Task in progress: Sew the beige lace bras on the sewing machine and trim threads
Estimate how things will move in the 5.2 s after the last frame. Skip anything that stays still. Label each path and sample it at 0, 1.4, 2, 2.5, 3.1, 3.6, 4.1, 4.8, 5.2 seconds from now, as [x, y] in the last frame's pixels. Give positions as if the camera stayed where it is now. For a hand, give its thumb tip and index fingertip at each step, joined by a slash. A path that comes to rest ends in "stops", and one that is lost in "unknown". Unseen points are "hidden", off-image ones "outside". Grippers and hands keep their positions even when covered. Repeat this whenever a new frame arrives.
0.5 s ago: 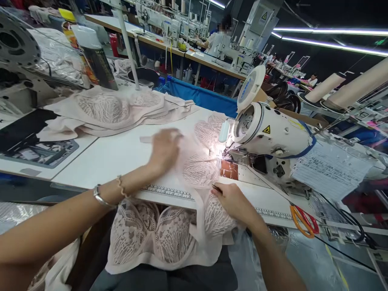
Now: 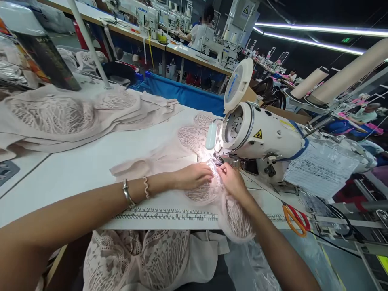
beige lace bra: [217, 196] [215, 205] [215, 205] [215, 206] [218, 204] [215, 197] [211, 198] [211, 192] [212, 188]
small black thread snips: hidden hidden [212, 177] [213, 177] [217, 180] [215, 173] [223, 196] [223, 183] [221, 179]
left hand: [210, 179]/[210, 182] [209, 185]/[208, 180] [209, 184]/[214, 170] [211, 184]/[213, 168] [207, 182]/[210, 182] unknown
right hand: [219, 170]/[221, 176] [219, 174]/[217, 174] [218, 175]/[212, 167] [219, 176]/[213, 166] [222, 180]/[215, 172] [218, 175]/[212, 170] [222, 192]/[224, 197] [228, 184]/[215, 168] [227, 179]/[214, 167]

